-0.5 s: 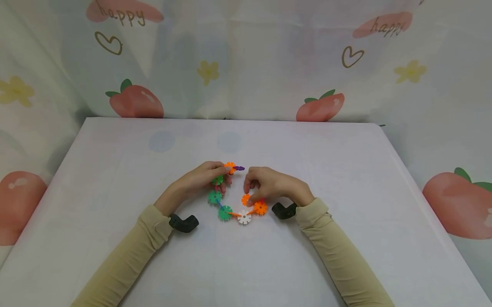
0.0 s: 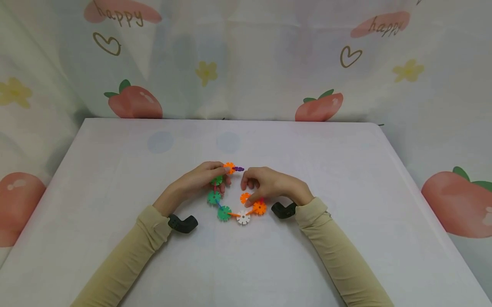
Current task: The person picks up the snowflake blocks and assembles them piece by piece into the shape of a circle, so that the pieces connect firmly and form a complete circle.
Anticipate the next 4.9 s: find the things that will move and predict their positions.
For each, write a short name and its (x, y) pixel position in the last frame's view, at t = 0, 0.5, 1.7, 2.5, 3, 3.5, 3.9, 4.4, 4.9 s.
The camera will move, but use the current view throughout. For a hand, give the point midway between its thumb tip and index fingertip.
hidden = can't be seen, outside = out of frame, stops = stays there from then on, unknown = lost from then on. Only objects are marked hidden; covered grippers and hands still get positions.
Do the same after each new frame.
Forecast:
multicolored snowflake block chain: (234, 198) (233, 198) (233, 199) (234, 199) (234, 199) (234, 195) (232, 193) (232, 190) (232, 187)
orange snowflake block: (246, 199) (244, 193) (247, 170) (243, 172) (241, 172) (240, 165) (235, 165) (237, 164) (236, 161)
left hand: (239, 174) (239, 174) (235, 173) (237, 173) (236, 171) (237, 167) (239, 167) (239, 167) (240, 163)
right hand: (255, 197) (254, 192) (255, 174) (254, 174) (252, 173) (262, 173) (265, 190) (257, 173) (254, 171)

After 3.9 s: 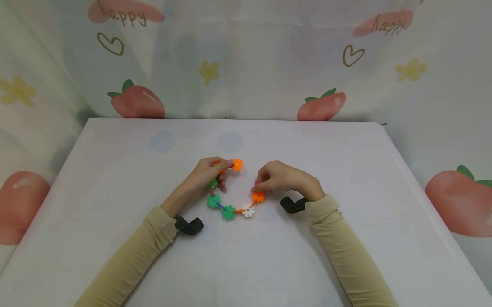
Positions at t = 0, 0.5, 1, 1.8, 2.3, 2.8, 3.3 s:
right hand: (267, 189) (259, 173) (256, 170) (255, 173) (255, 177) (254, 171) unknown

